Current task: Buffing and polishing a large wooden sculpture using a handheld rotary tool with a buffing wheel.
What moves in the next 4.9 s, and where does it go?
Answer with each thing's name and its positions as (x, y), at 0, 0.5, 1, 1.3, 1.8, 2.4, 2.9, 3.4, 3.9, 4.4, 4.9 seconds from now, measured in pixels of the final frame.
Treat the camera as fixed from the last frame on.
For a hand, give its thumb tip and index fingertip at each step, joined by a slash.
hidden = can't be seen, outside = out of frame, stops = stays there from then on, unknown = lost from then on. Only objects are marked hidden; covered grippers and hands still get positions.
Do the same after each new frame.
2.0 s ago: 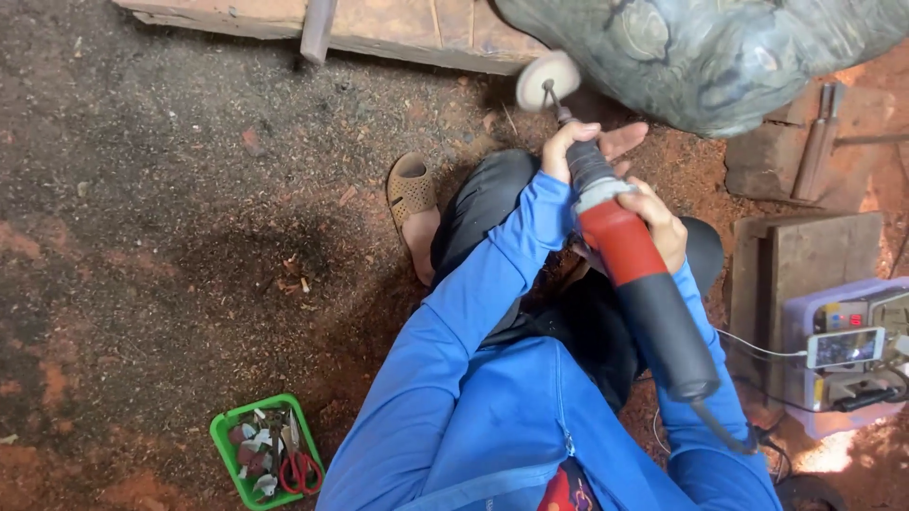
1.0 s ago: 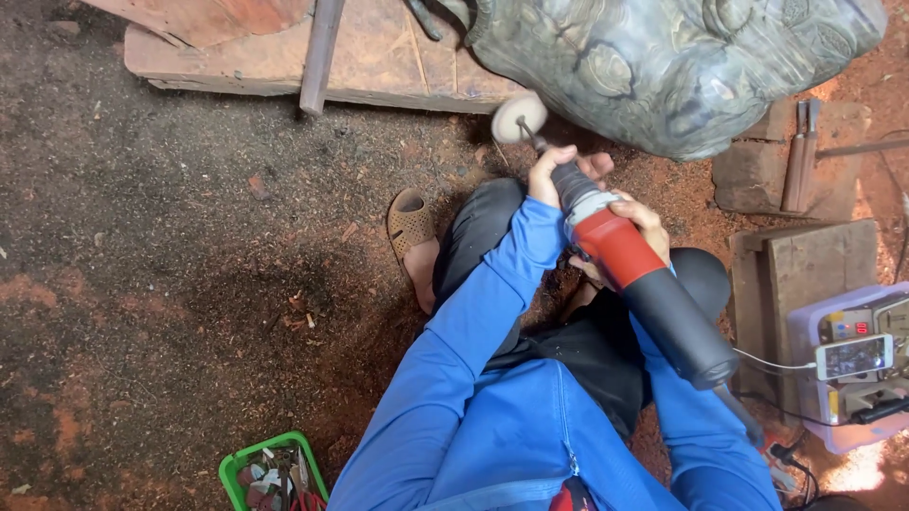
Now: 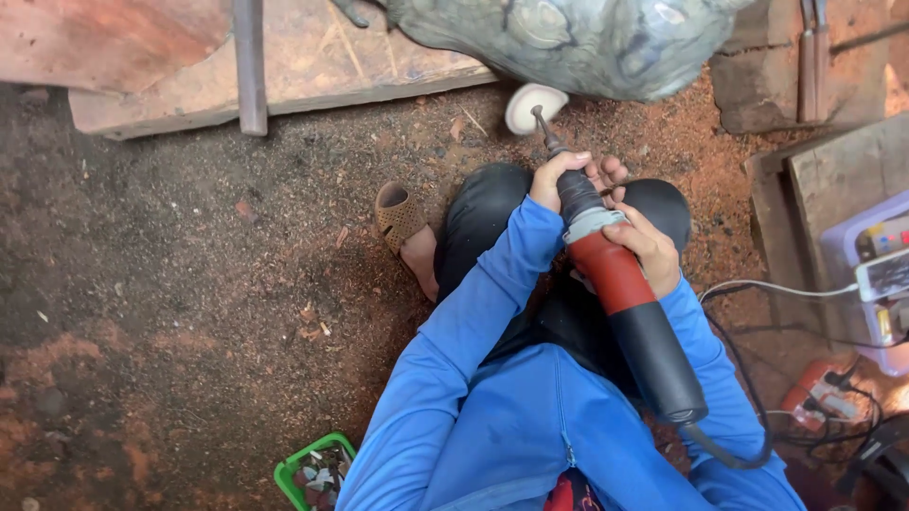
red and black rotary tool with buffing wheel: (606, 263) (617, 294) (634, 301) (635, 300) (615, 311) (639, 318) (668, 329) (651, 330) (727, 366) (800, 351) (863, 365)
left hand: (580, 153)/(586, 171) (607, 172)/(612, 193) (620, 182)/(629, 207) (624, 184)/(633, 209) (577, 217)/(595, 208) (622, 234)/(644, 222) (651, 254)/(674, 239) (631, 248)/(656, 230) (725, 269)/(706, 270) (495, 36)/outside outside
right hand: (568, 264)/(602, 224) (614, 274)/(614, 258) (633, 281)/(633, 267) (631, 283)/(636, 267) (692, 297)/(753, 256) (713, 320)/(715, 315) (859, 296)/(891, 293) (653, 346)/(658, 344) (802, 459)/(769, 336) (848, 384)/(823, 273) outside/(871, 283)

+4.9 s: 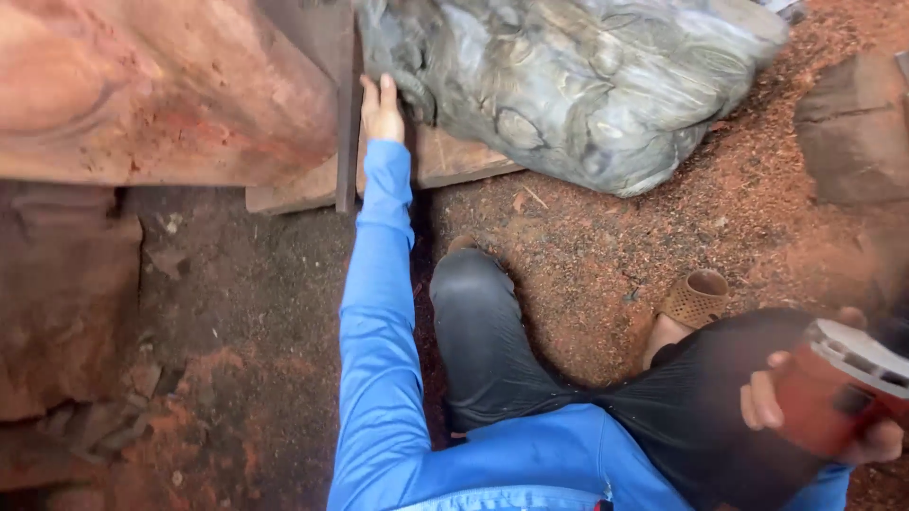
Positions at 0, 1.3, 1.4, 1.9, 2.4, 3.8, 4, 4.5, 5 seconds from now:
red and black rotary tool with buffing wheel: (838, 397) (629, 359) (638, 355) (637, 356) (627, 343) (577, 292) (570, 282) (580, 281) (562, 254)
left hand: (385, 80)/(365, 76) (595, 258)/(630, 259) (607, 245)/(642, 233) (681, 240)/(683, 229) (679, 235)/(668, 207) (651, 193)/(651, 182) (641, 180)/(634, 180) (654, 177)/(659, 184) (622, 139)/(632, 147)
right hand: (887, 435)/(849, 311) (626, 384)/(660, 302) (633, 376)/(676, 294) (632, 369)/(675, 296) (629, 362)/(666, 293) (570, 306)/(625, 253) (561, 294)/(618, 244) (568, 292)/(630, 242) (551, 267)/(611, 211)

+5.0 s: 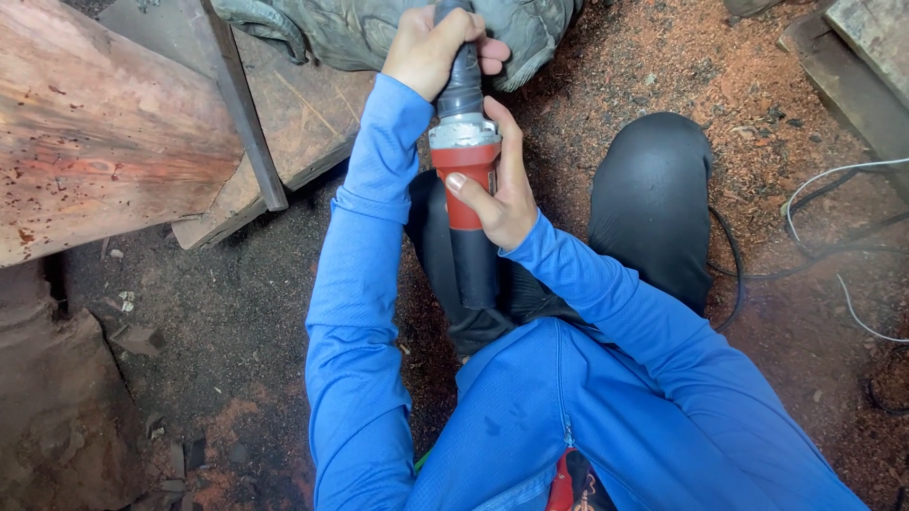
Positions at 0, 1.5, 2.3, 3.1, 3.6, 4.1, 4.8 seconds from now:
red and black rotary tool with buffing wheel: (466, 166) (514, 188) (553, 180) (559, 211) (581, 224) (666, 207) (697, 195)
left hand: (470, 25)/(486, 31) (568, 51)/(564, 30) (601, 59)/(584, 63) (606, 100)/(581, 83) (630, 119)/(599, 124) (664, 98)/(648, 112) (658, 89)/(659, 84)
right hand: (458, 182)/(488, 101) (502, 203)/(558, 129) (552, 198)/(595, 133) (568, 218)/(600, 162) (591, 237)/(622, 173) (686, 234)/(685, 146) (725, 305)/(736, 194)

